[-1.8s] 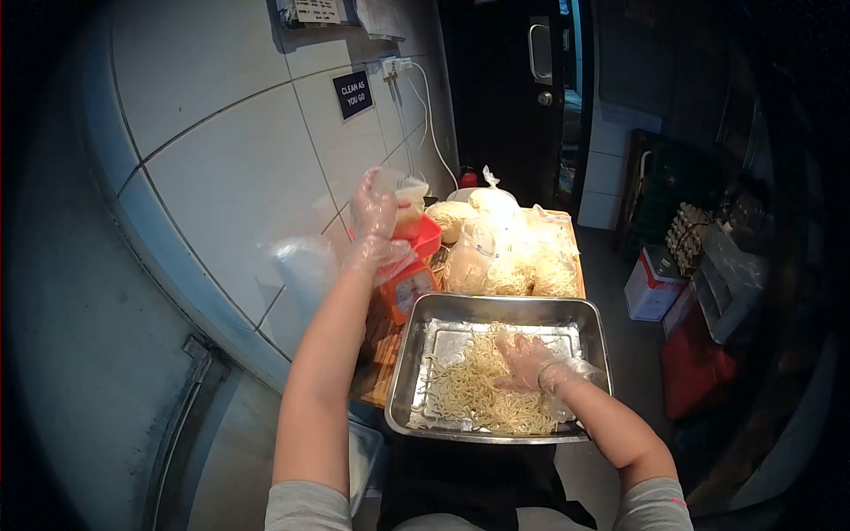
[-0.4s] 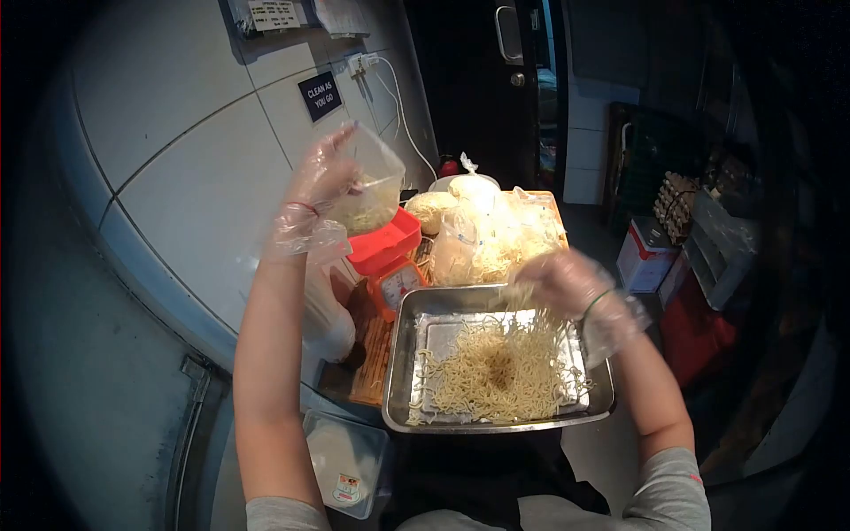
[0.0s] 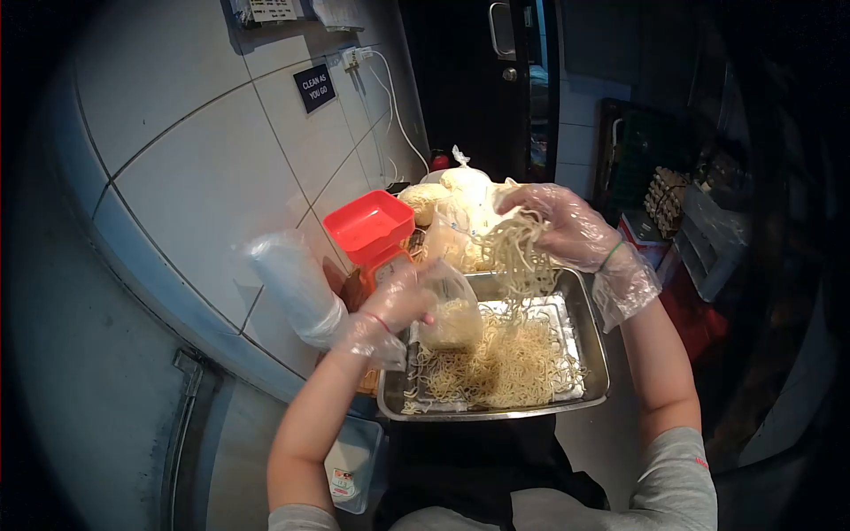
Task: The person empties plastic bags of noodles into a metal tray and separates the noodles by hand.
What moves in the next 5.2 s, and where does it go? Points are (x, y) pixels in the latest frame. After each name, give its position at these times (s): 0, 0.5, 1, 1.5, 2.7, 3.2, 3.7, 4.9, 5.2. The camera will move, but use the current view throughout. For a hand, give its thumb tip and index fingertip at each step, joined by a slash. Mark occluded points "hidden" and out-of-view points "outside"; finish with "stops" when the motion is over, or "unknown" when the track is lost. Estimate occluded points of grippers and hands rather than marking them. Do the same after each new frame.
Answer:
small clear bag of noodles: (449, 313) (442, 324) (441, 318) (443, 311) (364, 186) (370, 217) (378, 218) (508, 247) (501, 246)
pile of loose yellow noodles: (498, 364) (481, 369) (481, 369) (481, 369) (481, 369) (481, 369) (481, 369) (472, 368) (484, 356)
left hand: (435, 300)/(438, 265) (423, 321)/(431, 276) (421, 315)/(425, 270) (451, 314)/(449, 273) (353, 149)/(348, 126) (356, 220)/(345, 187) (368, 240)/(359, 211) (503, 243)/(503, 209) (407, 335)/(400, 298)
right hand: (511, 233)/(503, 215) (453, 321)/(450, 318) (464, 317)/(463, 301) (458, 263)/(447, 277) (485, 359)/(483, 319) (485, 360)/(482, 319) (484, 359)/(483, 320) (489, 356)/(479, 335) (512, 346)/(495, 299)

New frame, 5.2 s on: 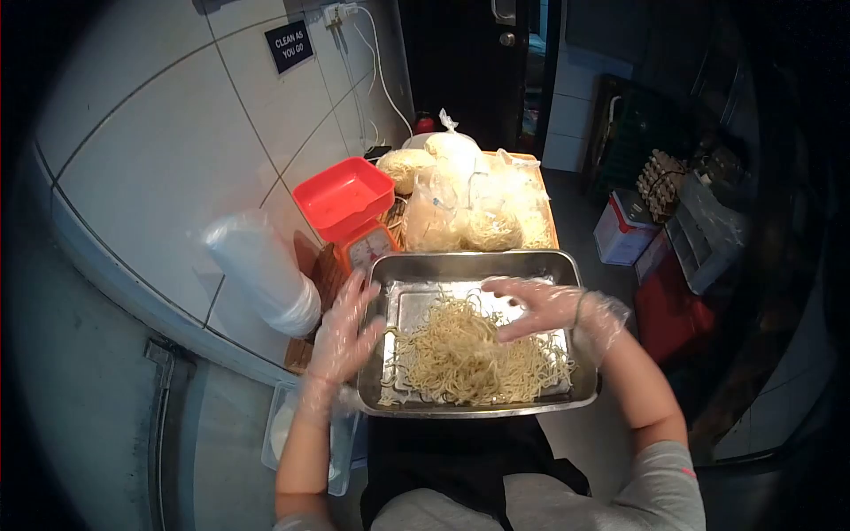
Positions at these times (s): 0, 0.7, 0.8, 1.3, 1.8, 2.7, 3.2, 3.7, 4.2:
small clear plastic portion bag: hidden hidden hidden hidden (234, 213) (322, 237) (399, 263) (391, 275) (430, 256)
pile of loose yellow noodles: (469, 356) (427, 356) (423, 366) (424, 357) (437, 367) (437, 376) (437, 376) (439, 374) (471, 362)
left hand: (384, 326)/(376, 283) (369, 354)/(370, 323) (369, 354)/(370, 323) (336, 350)/(331, 311) (255, 231)/(248, 213) (298, 129)/(310, 136) (376, 317)/(376, 282) (376, 320)/(367, 277) (438, 309)/(456, 265)
right hand: (500, 344)/(482, 287) (440, 290)/(447, 277) (402, 329)/(400, 310) (436, 336)/(414, 300) (465, 348)/(458, 317) (377, 290)/(353, 237) (417, 314)/(408, 276) (442, 364)/(422, 341) (467, 317)/(457, 317)

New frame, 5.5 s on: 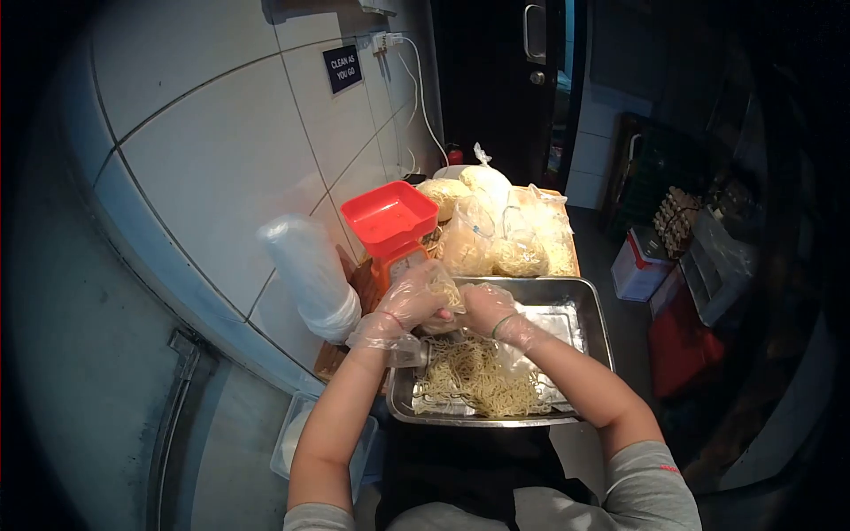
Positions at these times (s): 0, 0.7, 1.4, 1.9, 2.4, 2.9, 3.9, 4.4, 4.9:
small clear plastic portion bag: (442, 299) (460, 317) (458, 306) (406, 178) (402, 201) (413, 205) (476, 313) (470, 323) (456, 303)
left hand: (442, 300)/(452, 277) (470, 305)/(472, 274) (454, 282)/(454, 279) (375, 120)/(400, 105) (392, 183)/(404, 168) (390, 216)/(394, 208) (465, 293)/(476, 264) (448, 314)/(464, 275) (444, 287)/(453, 252)
right hand: (452, 318)/(460, 298) (444, 300)/(446, 291) (517, 351)/(532, 337) (512, 352)/(516, 336) (509, 354)/(508, 332) (507, 353)/(501, 329) (537, 291)/(526, 283) (490, 290)/(494, 261) (544, 283)/(541, 291)

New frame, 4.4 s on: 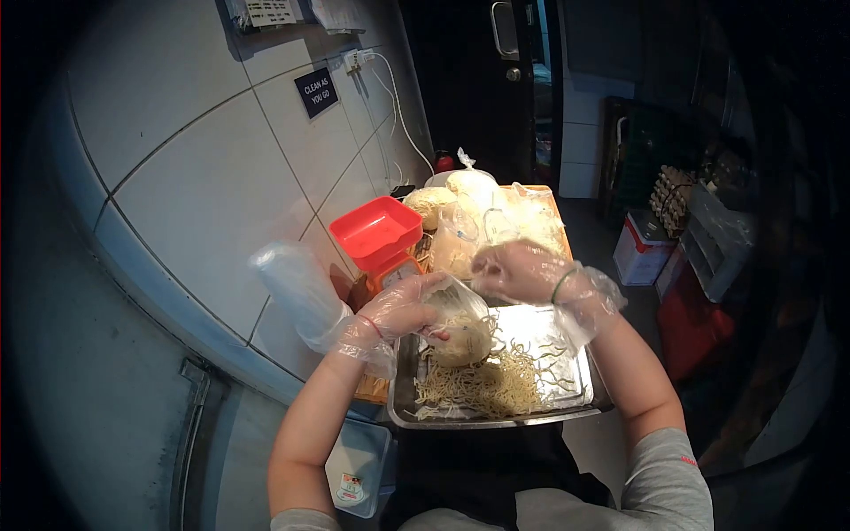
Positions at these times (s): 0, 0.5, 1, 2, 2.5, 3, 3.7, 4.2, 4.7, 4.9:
small clear plastic portion bag: (460, 328) (442, 310) (375, 193) (378, 226) (354, 210) (448, 169) (545, 246) stops
left hand: (434, 321)/(449, 281) (425, 296)/(433, 261) (342, 160)/(350, 127) (413, 361)/(413, 339) (417, 378)/(422, 355) (416, 378)/(421, 354) (407, 372)/(413, 351) (404, 384)/(411, 353) (413, 385)/(410, 359) (411, 383)/(409, 357)
right hand: (472, 293)/(475, 265) (527, 281)/(526, 289) (522, 350)/(531, 342) (487, 314)/(486, 296) (367, 173)/(368, 175) (430, 103)/(430, 105) (525, 224)/(522, 207) (458, 218)/(463, 205) (414, 220)/(416, 195) (413, 217)/(421, 198)

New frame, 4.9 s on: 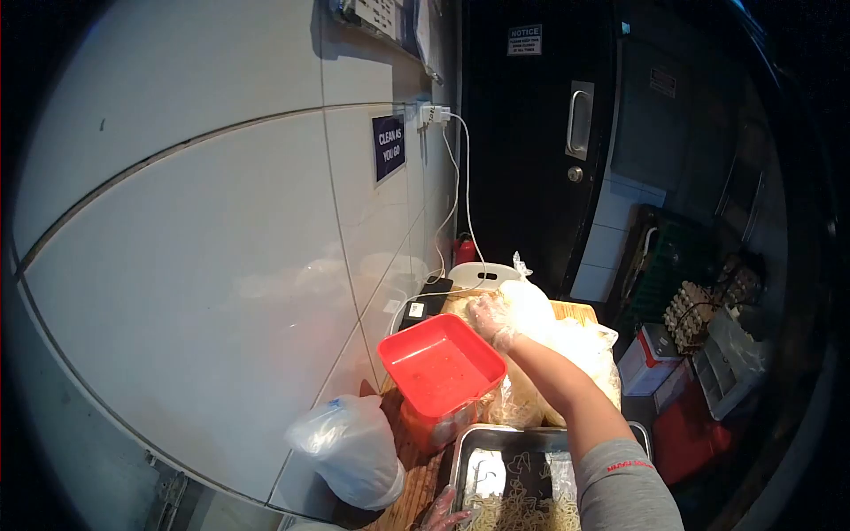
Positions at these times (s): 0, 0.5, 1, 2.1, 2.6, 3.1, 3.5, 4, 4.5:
large plastic noodle bag: (464, 311) (487, 312) (595, 336) (558, 476) (598, 488) (576, 499) (579, 504) (594, 515) (589, 498)
left hand: outside/(460, 512) outside/(467, 516) outside/(484, 496) (536, 523)/(525, 489) (599, 464)/(598, 456) (581, 495)/(586, 465) (608, 491)/(608, 468) (626, 451)/(618, 484) (594, 483)/(585, 517)
right hand: (463, 331)/(473, 308) (501, 307)/(509, 295) (628, 319)/(623, 301) (584, 501)/(595, 454) (612, 506)/(617, 459) (595, 484)/(595, 473) (598, 510)/(608, 481) (591, 511)/(603, 478) (586, 484)/(594, 461)

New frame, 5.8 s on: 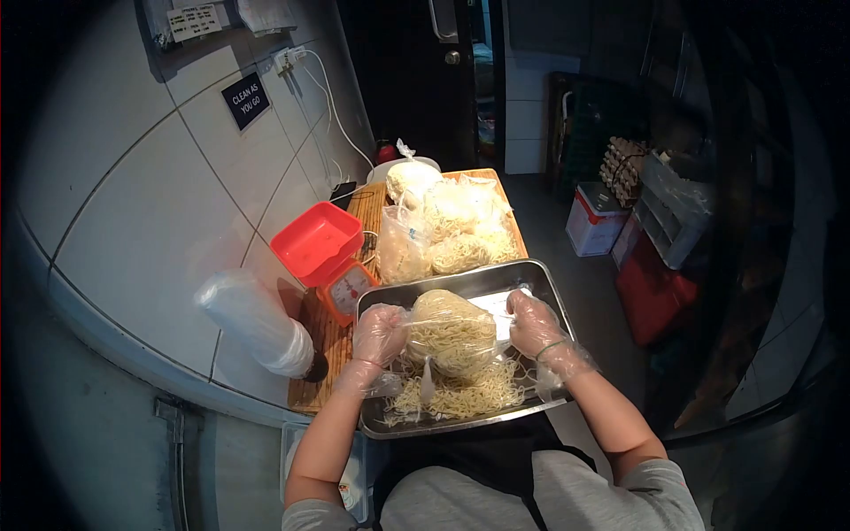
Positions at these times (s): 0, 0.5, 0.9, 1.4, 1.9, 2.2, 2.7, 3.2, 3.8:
large plastic noodle bag: (450, 335) (447, 332) (446, 319) (452, 319) (447, 324) (434, 296) (421, 313) (334, 292) hidden
compact block of yellow noodles: hidden hidden hidden hidden hidden (451, 349) (451, 349) (440, 338) (445, 332)
left hand: (401, 322)/(396, 325) (422, 309)/(426, 309) (422, 285)/(425, 276) (426, 283)/(432, 286) (423, 299)/(419, 284) (416, 290)/(430, 285) (424, 304)/(428, 273) (336, 301)/(311, 291) (350, 314)/(360, 309)
right hand: (519, 319)/(513, 308) (469, 322)/(452, 302) (454, 291)/(447, 264) (452, 288)/(455, 287) (454, 276)/(450, 300) (452, 253)/(448, 274) (428, 285)/(420, 252) (466, 363)/(446, 310) (471, 356)/(455, 316)

